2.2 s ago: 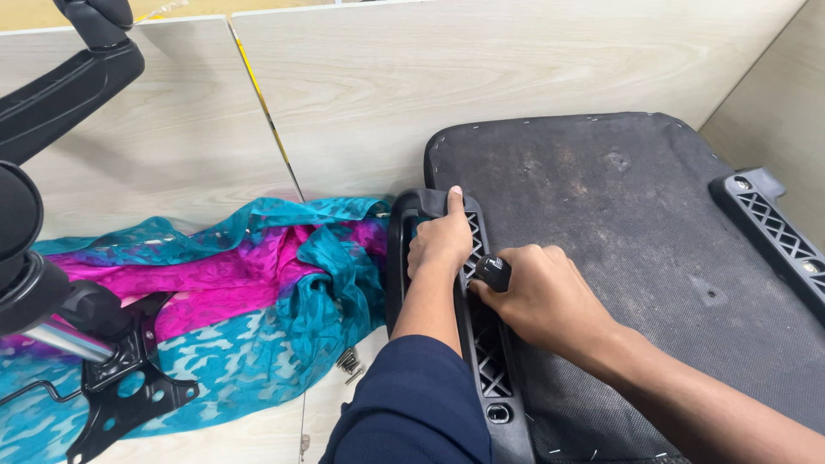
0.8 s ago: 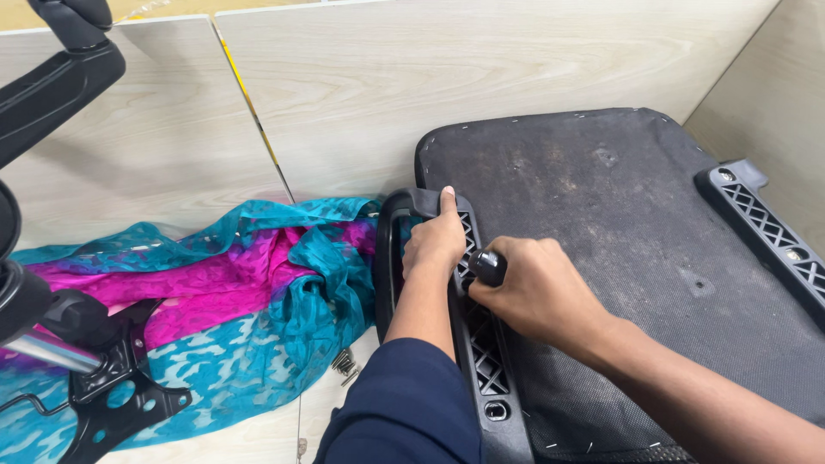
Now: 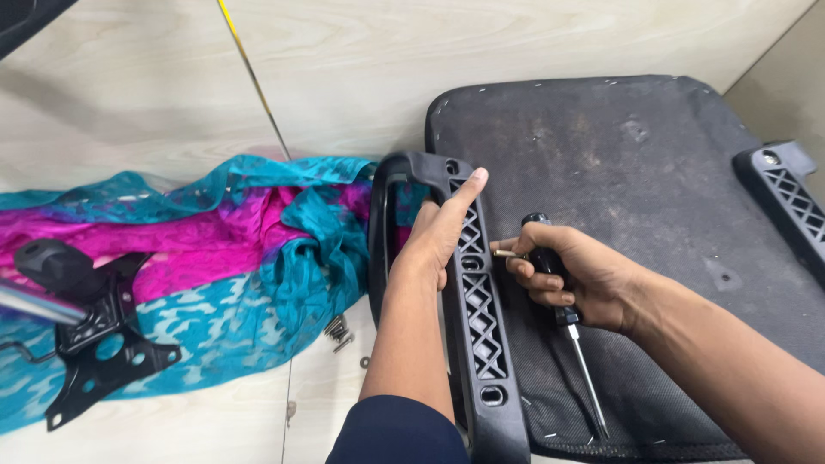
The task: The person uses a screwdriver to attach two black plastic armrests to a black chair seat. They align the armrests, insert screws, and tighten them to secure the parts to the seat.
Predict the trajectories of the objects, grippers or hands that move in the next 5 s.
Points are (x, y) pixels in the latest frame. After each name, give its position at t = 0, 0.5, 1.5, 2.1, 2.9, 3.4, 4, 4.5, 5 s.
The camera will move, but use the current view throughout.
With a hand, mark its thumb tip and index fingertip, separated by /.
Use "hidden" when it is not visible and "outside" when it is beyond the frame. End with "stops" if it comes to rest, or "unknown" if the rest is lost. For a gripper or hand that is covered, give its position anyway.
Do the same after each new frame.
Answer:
black-handled screwdriver: (565, 313) (563, 321) (602, 314) (611, 305) (543, 365) (529, 371) (529, 385) (534, 382) (565, 362)
black plastic loop armrest: (464, 271) (467, 282) (478, 297) (469, 296) (471, 281) stops
metal screw: (503, 253) (500, 266) (546, 266) (560, 250) (470, 314) (374, 337) hidden hidden hidden
left hand: (484, 175)/(438, 206) (429, 182)/(455, 214) (442, 219)/(442, 239) (482, 247)/(453, 258) (471, 321)/(475, 313) (373, 336)/(371, 334) (343, 346)/(348, 345) (347, 339)/(345, 343) (413, 317)/(419, 308)
right hand: (524, 250)/(495, 253) (511, 258)/(530, 258) (558, 264)/(573, 266) (575, 246)/(573, 249) (473, 301)/(481, 323) (466, 295)/(477, 321) (476, 298)/(491, 323) (484, 293)/(487, 313) (544, 302)/(529, 289)

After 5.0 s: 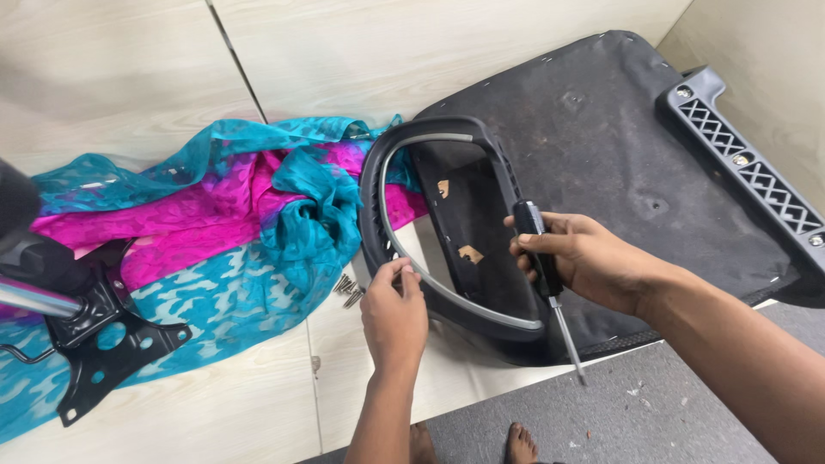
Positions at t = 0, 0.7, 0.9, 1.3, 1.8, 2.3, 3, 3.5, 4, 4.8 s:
black-handled screwdriver: (548, 284) (685, 227) (701, 229) (754, 226) (787, 214) (824, 167) (810, 212) (805, 239) (809, 259) (813, 223)
black plastic loop armrest: (742, 160) (742, 160) (742, 160) (742, 160) (742, 160) (742, 160) (809, 176) (792, 197) (781, 214) (756, 215)
black chair seat: (596, 187) (596, 187) (596, 187) (596, 187) (596, 187) (596, 187) (602, 200) (636, 211) (679, 215) outside
left hand: (406, 269)/(409, 261) (693, 204)/(648, 221) (713, 203)/(686, 227) (766, 206)/(730, 215) (799, 246)/(761, 247) (806, 268)/outside (691, 282)/(674, 301) (676, 296)/(658, 309) (637, 318)/(598, 359) outside/(823, 262)
right hand: (526, 234)/(510, 227) (696, 246)/(660, 220) (716, 243)/(672, 214) (753, 239)/(697, 184) (780, 226)/(735, 152) (810, 183)/(784, 119) (745, 190)/(749, 204) (743, 212)/(747, 232) (756, 237)/(738, 256) (787, 180)/(766, 195)

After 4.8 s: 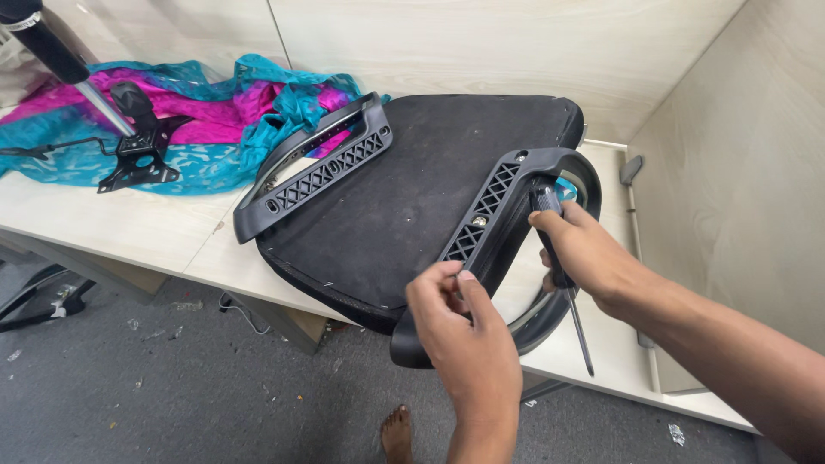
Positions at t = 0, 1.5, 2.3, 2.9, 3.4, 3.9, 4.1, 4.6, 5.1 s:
black-handled screwdriver: (562, 273) (445, 186) (408, 206) (409, 214) (420, 226) (417, 231) (430, 222) stops
left hand: (469, 275)/(463, 268) (451, 262)/(482, 267) (448, 259)/(473, 267) (451, 255)/(469, 268) (438, 260)/(460, 275) (452, 259)/(478, 264) (451, 261)/(478, 266) (450, 259)/(478, 289) (447, 262)/(466, 261)
right hand: (536, 214)/(535, 229) (419, 166)/(375, 121) (384, 188)/(338, 124) (381, 202)/(333, 134) (405, 206)/(353, 170) (386, 215)/(339, 189) (407, 191)/(357, 174) (387, 225)/(351, 163) (372, 199)/(409, 167)

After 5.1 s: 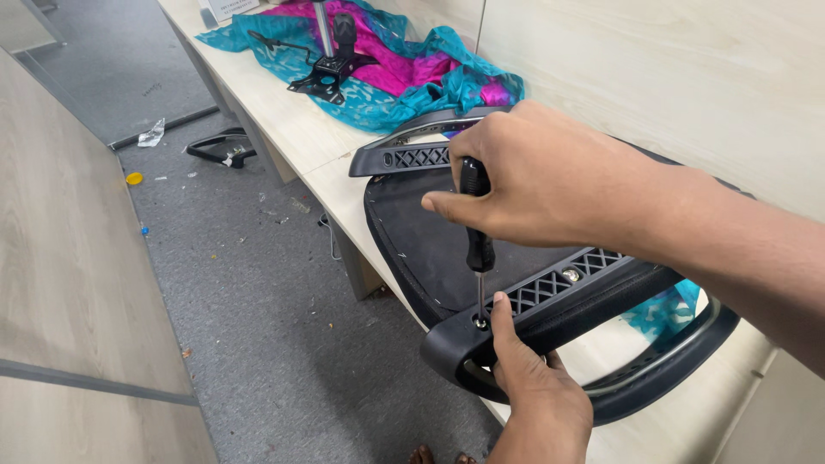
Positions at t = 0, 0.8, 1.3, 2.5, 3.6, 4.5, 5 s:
black-handled screwdriver: (480, 247) (471, 256) (479, 237) (482, 254) (498, 255) (490, 262) (488, 261)
left hand: (494, 299)/(519, 311) (498, 299)/(520, 318) (510, 293)/(531, 317) (500, 294)/(528, 314) stops
right hand: (435, 202)/(490, 190) (433, 222)/(471, 217) (437, 189)/(446, 162) (505, 255)/(504, 243) (491, 235)/(449, 168) (476, 229)/(441, 198) (475, 232)/(441, 185)

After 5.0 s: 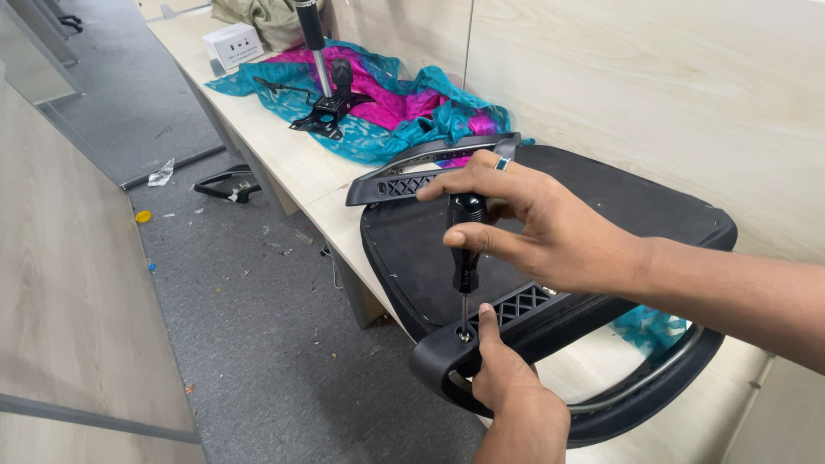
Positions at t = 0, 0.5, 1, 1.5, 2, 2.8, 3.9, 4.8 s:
right hand: (452, 242)/(421, 201) (472, 228)/(432, 178) (473, 247)/(425, 209) (454, 228)/(423, 215) (444, 246)/(414, 201) (467, 233)/(428, 208) (460, 228)/(417, 188) (442, 246)/(420, 210)

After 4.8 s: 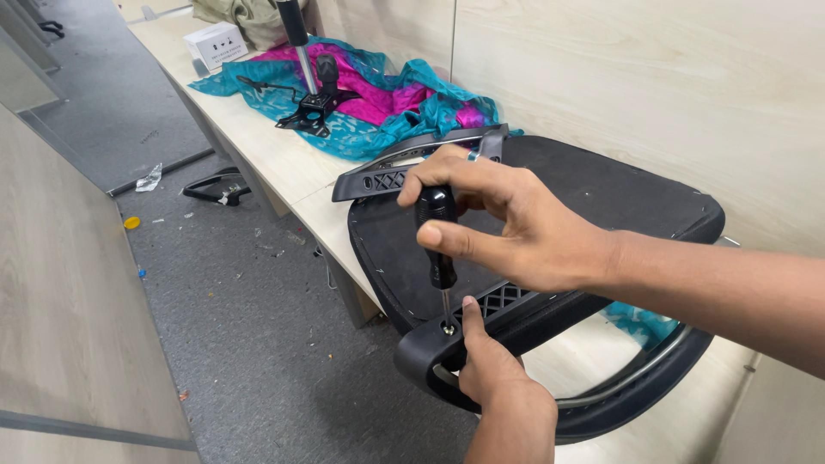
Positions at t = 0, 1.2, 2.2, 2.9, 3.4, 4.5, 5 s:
black-handled screwdriver: (441, 264) (442, 257) (434, 256) (430, 257) (421, 259) (423, 259) (430, 255)
right hand: (423, 239)/(400, 204) (419, 222)/(394, 197) (421, 209)/(383, 197) (424, 207)/(384, 193) (404, 220)/(360, 209) (406, 221)/(359, 194) (418, 205)/(380, 191)

